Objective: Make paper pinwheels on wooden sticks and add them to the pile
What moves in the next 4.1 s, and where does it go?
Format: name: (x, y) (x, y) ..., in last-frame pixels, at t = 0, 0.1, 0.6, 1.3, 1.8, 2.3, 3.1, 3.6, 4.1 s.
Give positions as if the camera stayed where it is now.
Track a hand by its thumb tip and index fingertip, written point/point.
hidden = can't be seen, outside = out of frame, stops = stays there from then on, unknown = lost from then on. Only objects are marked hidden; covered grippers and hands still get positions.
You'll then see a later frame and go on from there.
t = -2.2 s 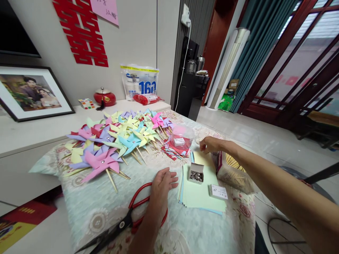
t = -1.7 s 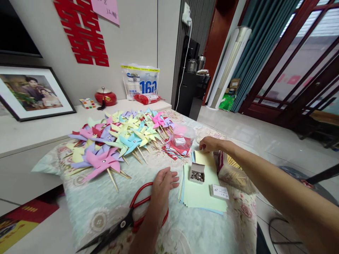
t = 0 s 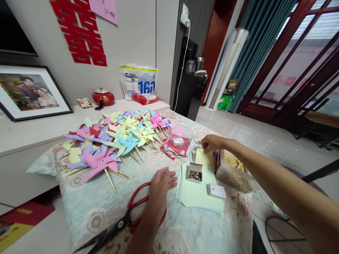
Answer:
small yellow paper square: (203, 157) (203, 156) (202, 147) (170, 210) (174, 243) (170, 243) (171, 248) (171, 242) (172, 246)
left hand: (171, 169)/(169, 169) (171, 169)/(169, 169) (171, 169)/(170, 169) (153, 189)/(155, 183) outside/(167, 241) outside outside/(167, 250) outside outside
right hand: (206, 153)/(204, 151) (206, 152)/(205, 151) (209, 141)/(207, 142) (190, 210)/(182, 216) (192, 244)/(185, 252) (189, 251)/(179, 227) (187, 249)/(176, 239) outside outside

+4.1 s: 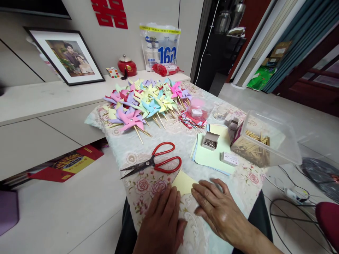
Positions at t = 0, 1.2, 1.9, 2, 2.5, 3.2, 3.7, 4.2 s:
small yellow paper square: (184, 183) (196, 187) (193, 190) (193, 190) (194, 196) (187, 185) (188, 186) (192, 199)
left hand: (184, 216)/(182, 197) (182, 191)/(190, 186) (189, 187)/(191, 191) (190, 187)/(191, 192) (182, 188)/(191, 187) (178, 196)/(187, 194) (176, 199)/(187, 192) (177, 204)/(189, 192)
right hand: (196, 207)/(191, 193) (209, 193)/(215, 164) (198, 184)/(195, 183) (198, 183)/(195, 183) (207, 196)/(197, 199) (195, 193)/(188, 179) (197, 196)/(192, 197) (201, 208)/(189, 200)

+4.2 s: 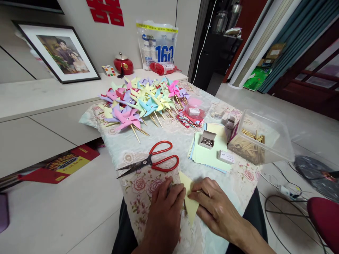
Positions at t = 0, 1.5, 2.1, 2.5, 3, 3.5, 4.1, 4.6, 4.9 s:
small yellow paper square: (189, 197) (190, 201) (191, 200) (191, 200) (192, 193) (189, 186) stops
left hand: (175, 203)/(186, 190) (185, 211)/(190, 193) (180, 208)/(189, 196) (186, 209)/(192, 202) (183, 196)/(189, 200) (183, 193)/(184, 198) (182, 190)/(183, 189) (183, 196)/(187, 196) (188, 205)/(188, 193)
right hand: (198, 205)/(186, 197) (197, 194)/(188, 185) (201, 194)/(190, 187) (202, 195)/(192, 188) (204, 192)/(191, 187) (195, 196)/(197, 194) (193, 187)/(196, 191) (194, 188)/(196, 188) (194, 188)/(192, 180)

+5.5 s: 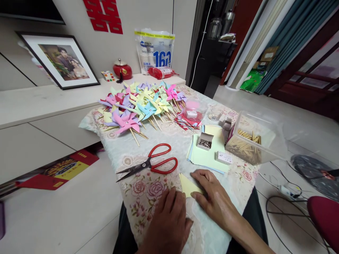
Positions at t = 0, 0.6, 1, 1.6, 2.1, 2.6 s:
small yellow paper square: (188, 187) (186, 187) (183, 153) (173, 157) (163, 175) (167, 196)
left hand: (190, 215)/(187, 199) (185, 212)/(186, 197) (178, 169)/(175, 157) (173, 161)/(171, 165) (157, 173)/(156, 169) (161, 189)/(161, 185)
right hand: (197, 192)/(190, 175) (196, 189)/(198, 191) (188, 155)/(193, 158) (173, 158)/(173, 154) (172, 155)/(169, 156) (159, 177)/(159, 166)

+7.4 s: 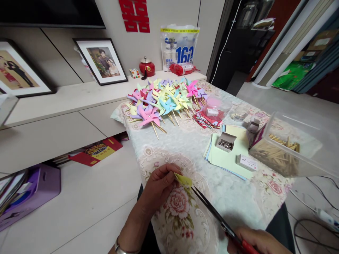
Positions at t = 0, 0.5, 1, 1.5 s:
small yellow paper square: (184, 181) (183, 184) (188, 186) (190, 178)
red-handled scissors: hidden hidden (229, 214) (217, 164)
left hand: (175, 173)/(177, 173) (177, 174)/(179, 175) (182, 180)/(182, 176) (185, 179)/(186, 166)

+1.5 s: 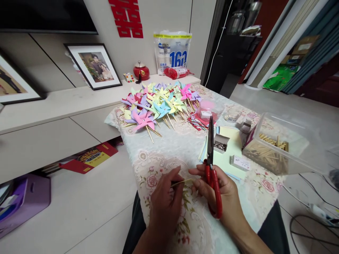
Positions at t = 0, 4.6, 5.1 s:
left hand: (180, 183)/(180, 170) (172, 170)/(170, 169) (175, 173)/(172, 171)

